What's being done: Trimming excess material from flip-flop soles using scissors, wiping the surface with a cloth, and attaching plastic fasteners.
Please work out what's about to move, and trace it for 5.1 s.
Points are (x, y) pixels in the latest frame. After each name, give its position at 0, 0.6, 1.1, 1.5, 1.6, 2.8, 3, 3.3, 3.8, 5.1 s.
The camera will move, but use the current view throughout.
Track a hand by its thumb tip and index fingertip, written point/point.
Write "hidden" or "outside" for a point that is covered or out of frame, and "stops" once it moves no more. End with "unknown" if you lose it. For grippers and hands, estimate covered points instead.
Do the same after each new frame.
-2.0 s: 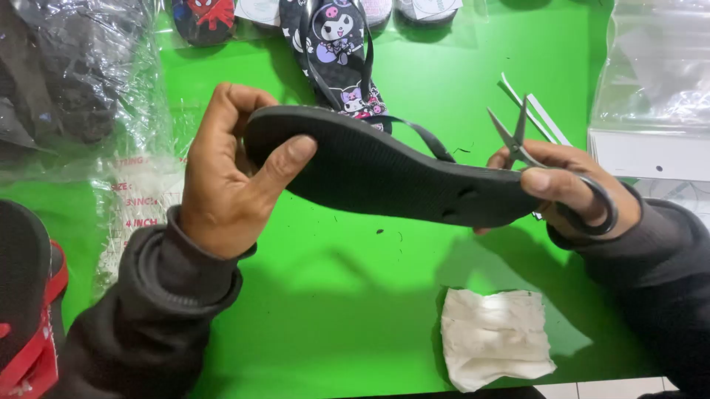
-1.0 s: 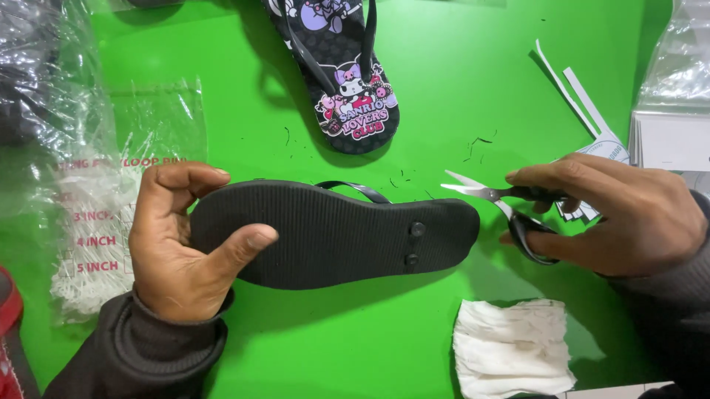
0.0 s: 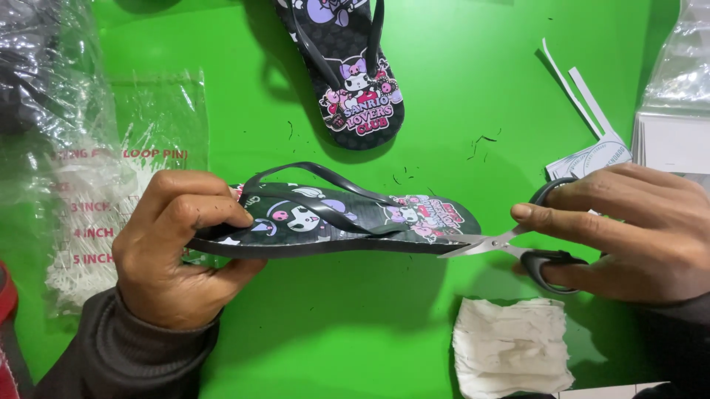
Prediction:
black-handled scissors: (506, 243) (499, 245) (498, 245) (497, 248) (497, 248) (485, 255) (486, 256) (485, 256) (483, 256) (479, 256)
left hand: (266, 220)/(243, 214) (274, 222)/(239, 213) (266, 219)/(239, 211) (272, 220)/(236, 215) (274, 221)/(236, 215) (279, 229)/(240, 228) (276, 225)/(241, 226) (277, 225)/(240, 226) (277, 227)/(240, 228) (271, 228)/(243, 231)
right hand: (524, 266)/(513, 210) (519, 262)/(513, 218) (515, 259)/(510, 221) (521, 263)/(510, 224) (521, 264)/(509, 223) (504, 269)/(498, 232) (505, 266)/(500, 232) (505, 267)/(498, 231) (503, 266)/(496, 231) (497, 269)/(491, 231)

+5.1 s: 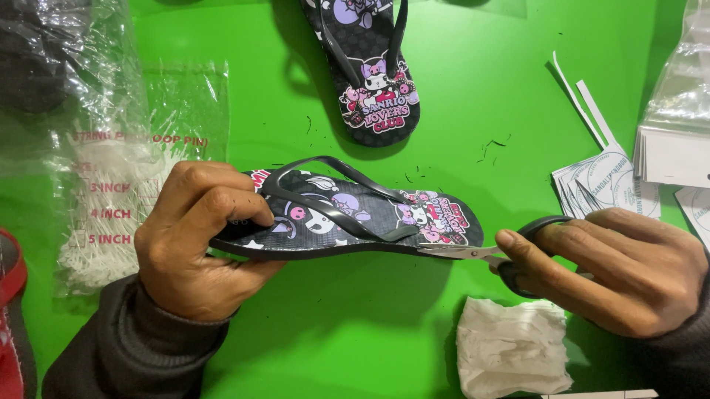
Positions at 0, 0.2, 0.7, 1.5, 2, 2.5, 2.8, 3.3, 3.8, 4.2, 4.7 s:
black cartoon-print flip-flop: (344, 219) (343, 219) (346, 214) (387, 195) (389, 243) (361, 226) (359, 227) stops
black-handled scissors: (489, 254) (488, 255) (493, 241) (560, 214) (501, 250) (507, 249) (506, 246) (504, 252) (504, 254) (505, 255) (499, 257)
left hand: (291, 218)/(265, 219) (290, 215)/(264, 219) (298, 233)/(269, 220) (314, 260)/(227, 159) (350, 271)/(337, 238) (318, 255)/(306, 231) (317, 246)/(307, 228) (322, 266)/(309, 221) stops
right hand: (505, 267)/(502, 230) (507, 271)/(502, 232) (503, 269)/(510, 229) (516, 238)/(538, 196) (502, 245)/(488, 231) (496, 262)/(503, 223) (513, 243)/(507, 216) (520, 243)/(506, 222) (518, 250)/(502, 225) (517, 252)/(503, 228) (494, 269)/(498, 230)

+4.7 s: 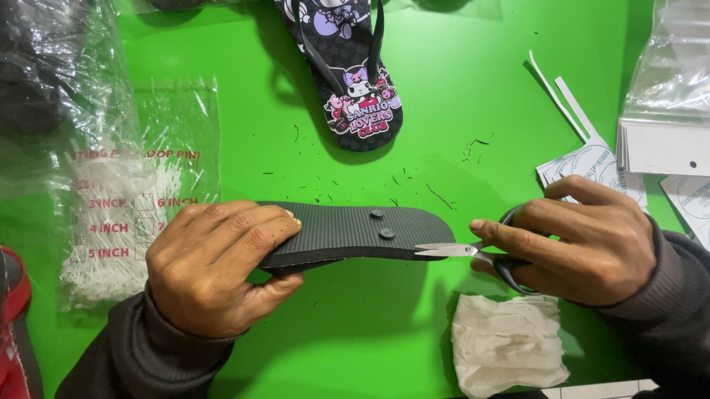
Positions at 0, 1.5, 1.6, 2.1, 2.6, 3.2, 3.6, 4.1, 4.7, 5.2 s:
black cartoon-print flip-flop: (338, 233) (336, 235) (335, 235) (329, 237) stops
black-handled scissors: (480, 252) (477, 254) (476, 253) (472, 253) (466, 252) (464, 252) (461, 252) (456, 252) (449, 253) (443, 249)
right hand: (477, 264)/(477, 226) (467, 272)/(476, 232) (465, 274)/(475, 232) (469, 265)/(474, 233) (457, 279)/(470, 233) (454, 282)/(465, 236) (452, 271)/(463, 233) (443, 280)/(456, 234) (436, 278)/(449, 236) (432, 273)/(448, 233)

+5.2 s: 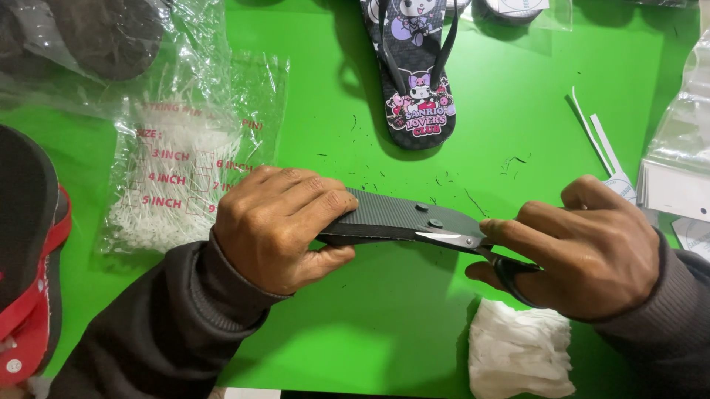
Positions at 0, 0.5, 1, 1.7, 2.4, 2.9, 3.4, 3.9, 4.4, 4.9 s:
black-handled scissors: (483, 247) (482, 246) (481, 245) (478, 245) (476, 244) (474, 244) (471, 244) (468, 244) stops
right hand: (469, 269)/(491, 233) (477, 260)/(494, 235) (474, 261)/(494, 234) (474, 262)/(490, 232) (474, 256)/(488, 231) (467, 261)/(487, 235) (463, 262)/(483, 233) (458, 264)/(480, 232) stops

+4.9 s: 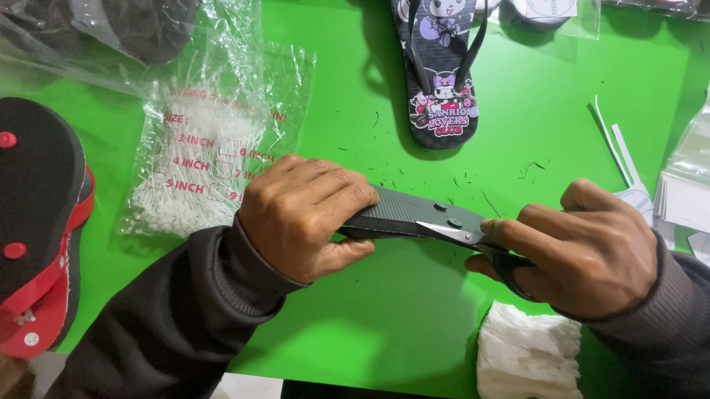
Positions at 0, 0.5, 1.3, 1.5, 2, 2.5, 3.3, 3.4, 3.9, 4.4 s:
black-handled scissors: (481, 244) (478, 241) (476, 241) (475, 241) (469, 239) (465, 240) (463, 239) (462, 238) (446, 236) (463, 230)
right hand: (473, 260)/(494, 232) (470, 260)/(494, 230) (469, 258)/(489, 224) (462, 262)/(490, 225) (457, 261)/(483, 223) (453, 264)/(477, 221) (457, 251)/(475, 220) (447, 259)/(471, 217) (439, 244)/(461, 218) (454, 236)/(467, 201)

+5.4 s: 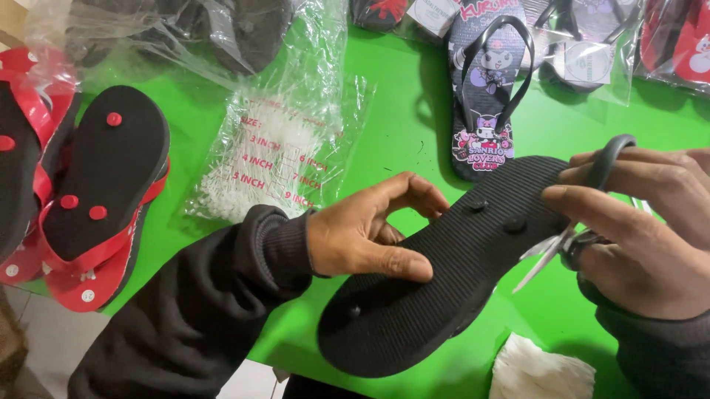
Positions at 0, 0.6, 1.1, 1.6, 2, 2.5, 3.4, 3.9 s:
black cartoon-print flip-flop: (449, 266) (380, 157) (356, 147) (373, 156) (376, 159) (380, 163) (385, 170) (385, 170)
black-handled scissors: (568, 237) (544, 205) (513, 233) (504, 230) (505, 233) (502, 235) stops
left hand: (425, 265)/(443, 212) (401, 207)/(404, 174) (375, 194)/(367, 141) (388, 197)/(382, 140) (389, 200)/(386, 141) (392, 204)/(390, 150) (394, 207)/(397, 159) (395, 207)/(397, 162)
right hand: (590, 216)/(552, 188) (512, 255)/(548, 175) (484, 263)/(520, 212) (485, 254)/(508, 216) (489, 247)/(508, 220) (497, 244)/(507, 226) (495, 244)/(507, 232) (497, 243)/(509, 234)

